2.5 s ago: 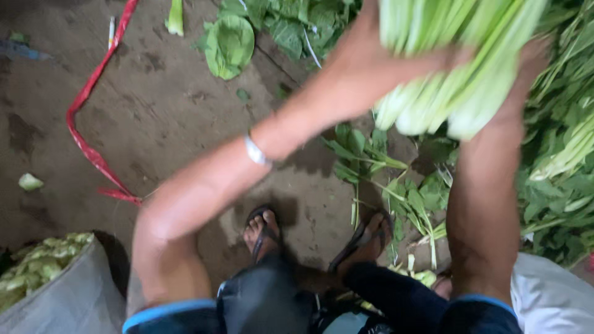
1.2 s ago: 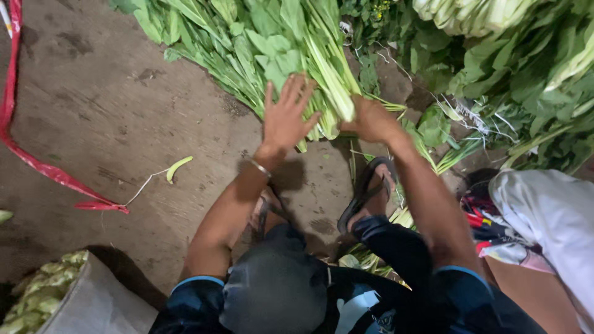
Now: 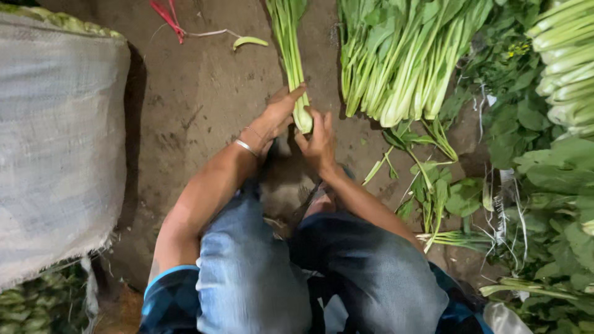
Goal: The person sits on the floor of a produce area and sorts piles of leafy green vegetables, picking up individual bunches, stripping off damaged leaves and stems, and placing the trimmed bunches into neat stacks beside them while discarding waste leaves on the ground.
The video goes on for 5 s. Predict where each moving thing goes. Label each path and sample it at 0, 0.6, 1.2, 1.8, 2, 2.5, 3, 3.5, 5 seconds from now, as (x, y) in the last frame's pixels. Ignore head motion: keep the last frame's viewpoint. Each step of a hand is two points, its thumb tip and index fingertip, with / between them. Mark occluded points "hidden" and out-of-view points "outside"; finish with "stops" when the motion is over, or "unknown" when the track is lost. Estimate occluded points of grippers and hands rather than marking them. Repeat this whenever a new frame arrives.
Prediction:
thick bunch of mustard greens: (289, 46) (276, 41) (289, 43) (291, 62) (296, 58) (284, 57) (287, 56) (292, 55) (288, 64)
left hand: (306, 83)/(309, 90) (298, 100)/(299, 95) (297, 83)/(308, 86) (305, 96)/(317, 104) (307, 106)/(319, 109) (293, 102)/(308, 96) (293, 104)/(307, 102) (287, 91)/(310, 93) (279, 91)/(308, 91)
right hand: (296, 131)/(306, 108) (437, 96)/(453, 94) outside (296, 143)/(304, 119) (281, 142)/(296, 121) (395, 125)/(422, 131) (470, 111)/(454, 105) (379, 128)/(401, 113) (502, 118)/(526, 102)

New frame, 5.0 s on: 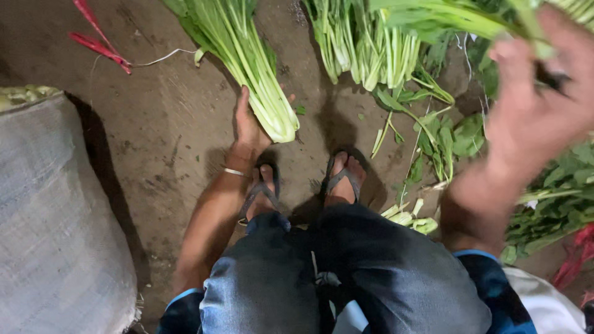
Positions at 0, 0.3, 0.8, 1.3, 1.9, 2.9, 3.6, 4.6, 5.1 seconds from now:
thick bunch of mustard greens: (241, 54) (246, 56) (249, 61) (244, 57) (245, 59) (221, 28) (229, 14) (224, 14) (219, 12)
loose leaf with thin stem: hidden hidden hidden hidden (340, 154) (324, 149) stops
left hand: (242, 87)/(271, 77) (232, 86)/(270, 71) (250, 91)/(284, 85) (259, 88)/(278, 81) (264, 91)/(279, 88) (229, 79)/(262, 70) (236, 80)/(261, 66) (244, 74)/(264, 65) (238, 81)/(262, 69)
right hand: (503, 52)/(528, 28) (457, 12)/outside (281, 150)/(278, 143) (286, 141)/(275, 109) (292, 187)/(290, 182) (402, 81)/(388, 56) (265, 133)/(250, 112) (310, 75)/(327, 44) (371, 77)/(395, 56)

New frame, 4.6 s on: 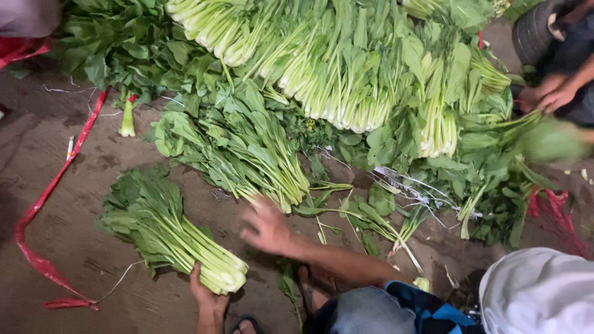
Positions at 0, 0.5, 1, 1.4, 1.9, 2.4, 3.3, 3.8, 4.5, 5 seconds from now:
thick bunch of mustard greens: (167, 232) (162, 233) (162, 235) (162, 233) (162, 233) (165, 231) (165, 230) (164, 233) (175, 239) (185, 246)
left hand: (196, 263)/(210, 247) (192, 271)/(209, 251) (191, 271)/(207, 252) (192, 268)/(209, 249) (193, 268)/(212, 250) (197, 265)/(211, 252) (195, 266)/(211, 249) (196, 269)/(213, 254) (192, 275)/(219, 253) (195, 281)/(219, 259)
right hand: (239, 235)/(240, 212) (283, 212)/(288, 193) (299, 184)/(300, 175) (296, 172)/(298, 173) (290, 188)/(283, 174) (274, 192)/(270, 181) (310, 162)/(313, 162) (295, 172)/(291, 166) (259, 236)/(257, 225) (260, 289)/(262, 276)

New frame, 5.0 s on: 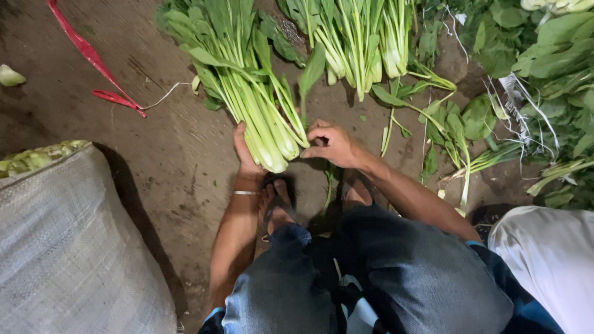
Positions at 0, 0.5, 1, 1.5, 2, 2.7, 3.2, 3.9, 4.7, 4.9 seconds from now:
thick bunch of mustard greens: (237, 79) (238, 78) (237, 77) (247, 78) (247, 72) (243, 86) (211, 81) (289, 213) (292, 207) (256, 146)
left hand: (241, 122)/(269, 108) (240, 124)/(266, 106) (240, 122)/(267, 106) (245, 121)/(273, 109) (259, 116)/(283, 106) (264, 117)/(284, 109) (274, 149)/(270, 127) (275, 136)/(277, 121) (246, 214)/(251, 202) (285, 168)/(281, 161)
right hand: (304, 157)/(310, 145) (347, 101)/(366, 87) (387, 83)/(387, 60) (298, 135)/(301, 114) (324, 60)/(324, 14) (285, 128)/(294, 114) (248, 151)/(256, 82) (268, 162)/(254, 147) (279, 170)/(265, 147) (272, 170)/(260, 141)

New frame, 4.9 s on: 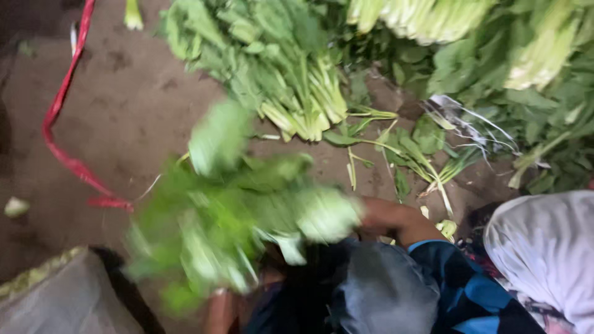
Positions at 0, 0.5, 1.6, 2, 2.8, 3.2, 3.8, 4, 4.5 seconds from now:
thick bunch of mustard greens: (227, 213) (207, 116) (188, 170) (184, 169) (182, 175) stops
small bunch of mustard greens: hidden hidden hidden hidden hidden (253, 111) (244, 126) (248, 124) (250, 123)
narrow dark green leaf: (235, 128) (235, 128) (235, 128) (235, 128) (240, 132) (328, 184) stops
pale green leaf: hidden hidden hidden hidden hidden hidden (322, 109) (343, 96) (382, 123)
left hand: (263, 225)/(262, 219) (241, 209)/(188, 187) (233, 212)/(214, 211) (211, 209)/(174, 223) (267, 166)/(270, 158) (305, 148)/(282, 140) (258, 143)/(262, 143) (281, 136)/(250, 143) (270, 141)/(271, 140)
right hand: (251, 230)/(234, 208) (209, 185)/(196, 176) (234, 144)/(242, 123) (267, 91)/(262, 84) (312, 153)/(318, 127) (330, 146)/(334, 126) (320, 137)/(321, 130) (387, 118)/(388, 112) (456, 123)/(460, 113)

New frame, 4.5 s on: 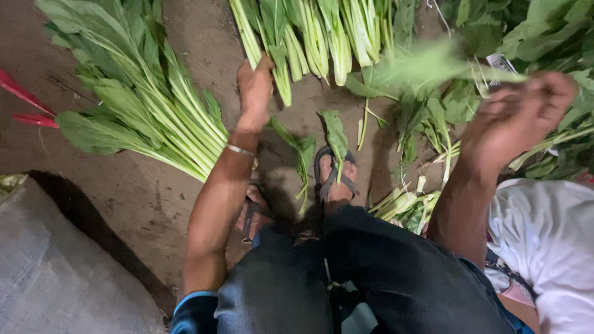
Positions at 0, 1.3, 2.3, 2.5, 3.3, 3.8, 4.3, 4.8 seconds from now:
small bunch of mustard greens: (244, 28) (232, 62) (243, 64) (243, 62) (239, 65) (247, 56) (254, 50) (231, 41)
single pale leafy stalk: hidden hidden hidden hidden hidden (233, 69) (243, 68) (463, 78)
left hand: (268, 59)/(269, 58) (259, 94)/(265, 71) (231, 77)/(268, 67) (236, 81)/(260, 70) (237, 88)/(258, 77) (243, 91)/(259, 81) (253, 91)/(270, 87) (273, 53)/(251, 46)
right hand: (519, 96)/(530, 83) (293, 37)/(298, 39) (337, 99)/(339, 90) (310, 69)/(319, 72) (386, 169)/(399, 159) (255, 129)/(272, 110) (276, 116)/(284, 113) (413, 119)/(400, 128)

